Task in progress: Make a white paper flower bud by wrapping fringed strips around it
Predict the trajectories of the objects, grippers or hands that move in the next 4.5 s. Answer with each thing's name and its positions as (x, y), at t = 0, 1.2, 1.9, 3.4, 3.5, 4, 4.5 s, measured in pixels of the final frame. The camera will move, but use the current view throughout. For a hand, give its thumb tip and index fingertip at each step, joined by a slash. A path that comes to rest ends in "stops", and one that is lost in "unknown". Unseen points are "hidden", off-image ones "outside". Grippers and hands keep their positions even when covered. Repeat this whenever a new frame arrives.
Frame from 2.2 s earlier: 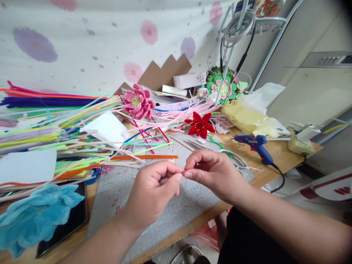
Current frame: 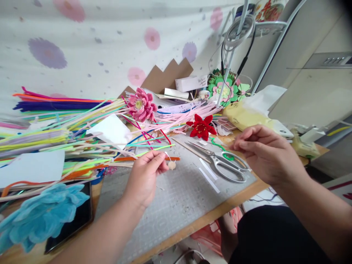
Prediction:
small white paper flower bud: (166, 153) (177, 168) (180, 172) (178, 167) (175, 164) (170, 160) (160, 154)
large silver scissors: (216, 160) (216, 160) (216, 160) (216, 160) (216, 160) (216, 159) (226, 167)
left hand: (167, 154)/(166, 160) (173, 171)/(179, 172) (175, 172)/(180, 172) (174, 168)/(177, 173) (172, 164)/(172, 171) (167, 160)/(165, 169) (162, 153)/(160, 158)
right hand: (238, 142)/(246, 138) (178, 169)/(177, 171) (180, 172)/(188, 172) (189, 162)/(184, 157) (201, 154)/(198, 154) (231, 166)/(222, 154) (229, 177)/(214, 166)

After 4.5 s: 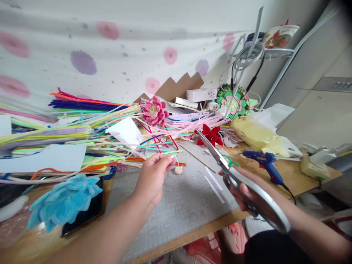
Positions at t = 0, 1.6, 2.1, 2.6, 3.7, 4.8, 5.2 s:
small white paper flower bud: (173, 157) (167, 154) (170, 154) (189, 195) (192, 174) (186, 166) (188, 165)
large silver scissors: (234, 176) (211, 190) (221, 173) (215, 165) (230, 165) stops
left hand: (175, 156)/(172, 160) (167, 154)/(163, 156) (173, 156)/(171, 160) (184, 191)/(188, 195) (191, 173)/(194, 174) (187, 164)/(188, 167) (189, 167)/(187, 165)
right hand: (237, 186)/(222, 175) (213, 204)/(212, 207) (220, 179)/(221, 172) (216, 173)/(213, 170) (193, 176)/(195, 175) (199, 167)/(198, 170) (206, 165)/(206, 171)

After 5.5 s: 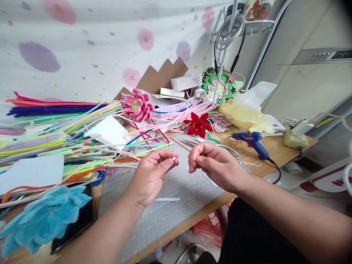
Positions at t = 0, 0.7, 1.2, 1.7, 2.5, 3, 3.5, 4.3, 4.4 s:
small white paper flower bud: (174, 158) (176, 161) (177, 164) (182, 165) (181, 167) (176, 160) (175, 160) stops
blue hot glue gun: (252, 141) (252, 141) (252, 141) (252, 141) (252, 141) (250, 136) (265, 127) (222, 155) (222, 156)
left hand: (175, 160)/(174, 157) (175, 161)/(175, 159) (176, 162)/(176, 160) (180, 165)/(180, 166) (179, 166)/(179, 169) (175, 158)/(175, 161) (173, 157)/(173, 160) (170, 159)/(170, 162) (171, 159)/(171, 162)
right hand: (195, 158)/(194, 162) (186, 167)/(184, 163) (179, 166)/(182, 169) (182, 166)/(186, 167) (184, 162)/(186, 167) (254, 144)/(264, 149) (254, 135)/(254, 136) (212, 172)/(209, 167) (211, 173)/(207, 167)

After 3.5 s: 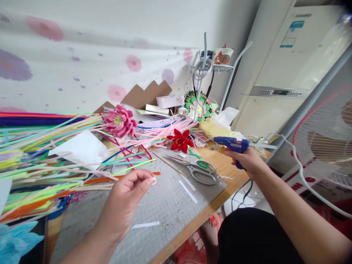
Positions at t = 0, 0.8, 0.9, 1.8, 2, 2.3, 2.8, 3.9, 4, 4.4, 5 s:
blue hot glue gun: (233, 145) (192, 174) (192, 175) (192, 179) (192, 179) (192, 179) (196, 176) (195, 180) (196, 179) (197, 179) (197, 182)
right hand: (225, 152)/(226, 152) (189, 190)/(187, 185) (188, 191)/(185, 185) (187, 192)/(188, 190) (186, 192)/(187, 191) (187, 192)/(186, 189) (189, 191)/(189, 187) (190, 195)/(193, 196) (190, 194)/(193, 195) (191, 193)/(195, 195) (190, 193)/(192, 193)

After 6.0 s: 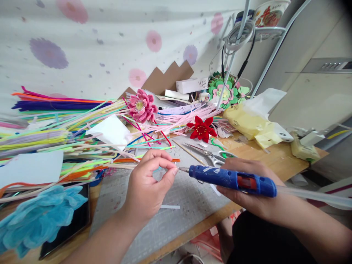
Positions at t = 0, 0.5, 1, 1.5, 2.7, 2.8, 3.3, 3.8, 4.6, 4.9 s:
blue hot glue gun: (232, 180) (235, 177) (233, 179) (233, 178) (237, 177) (235, 178) (234, 179) (234, 179) (234, 180) (235, 172)

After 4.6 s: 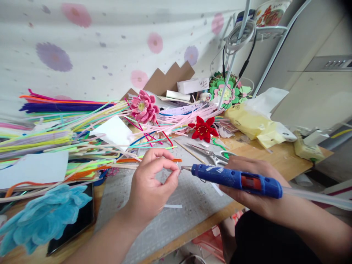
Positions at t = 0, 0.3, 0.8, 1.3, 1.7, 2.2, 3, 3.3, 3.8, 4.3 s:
blue hot glue gun: (237, 179) (237, 171) (238, 174) (238, 175) (238, 175) (237, 176) (237, 176) (237, 176) (240, 173) (238, 175)
left hand: (174, 169)/(179, 173) (175, 169)/(178, 173) (176, 168)/(178, 172) (175, 167)/(178, 172) (175, 167)/(178, 172) (175, 167)/(177, 172) (175, 167)/(179, 171) (176, 166)/(178, 171) (174, 164)/(174, 166) (177, 167)/(177, 168)
right hand: (221, 184)/(231, 190) (220, 181)/(225, 182) (222, 185)/(229, 187) (221, 184)/(223, 185) (221, 186)/(224, 186) (220, 186)/(228, 189) (220, 186)/(227, 188) (221, 185)/(227, 188) (223, 182)/(229, 185) (221, 185)/(230, 189)

